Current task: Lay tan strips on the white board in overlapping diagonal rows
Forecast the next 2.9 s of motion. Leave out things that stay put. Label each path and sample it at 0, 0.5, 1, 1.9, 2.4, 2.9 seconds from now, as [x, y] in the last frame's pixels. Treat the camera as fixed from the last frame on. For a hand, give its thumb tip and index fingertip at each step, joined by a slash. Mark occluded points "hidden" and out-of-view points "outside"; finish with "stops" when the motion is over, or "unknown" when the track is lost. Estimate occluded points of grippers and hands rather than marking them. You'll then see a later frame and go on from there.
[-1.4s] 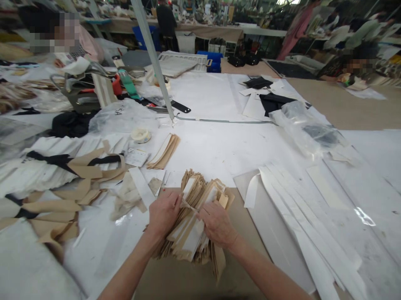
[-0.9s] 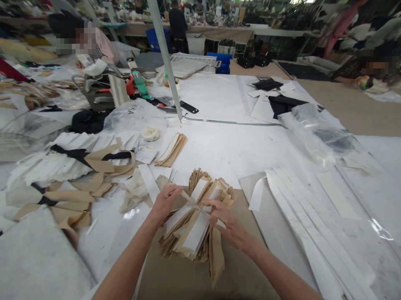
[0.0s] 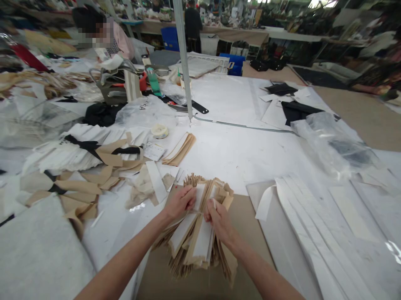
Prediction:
bundle of tan and white fabric strips: [199, 223] [201, 228] [203, 226] [204, 227] [202, 223] [199, 214]
left hand: [197, 189]/[191, 200] [200, 207]/[199, 217] [194, 209]/[199, 209] [199, 212]/[205, 208] [201, 208]/[208, 206] [198, 209]/[201, 209]
right hand: [208, 201]/[208, 217] [198, 212]/[198, 214] [203, 214]/[203, 215] [207, 214]/[206, 215] [206, 212]/[201, 205] [204, 214]/[200, 209]

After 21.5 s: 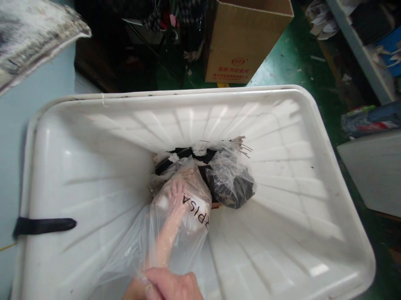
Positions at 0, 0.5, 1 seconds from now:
bundle of tan and white fabric strips: [187, 198] [176, 216] [176, 216]
clear plastic bag with black lettering: hidden [165, 237] [171, 223]
left hand: [190, 198]/[187, 186] [153, 264]/[149, 247] [143, 220]/[147, 221]

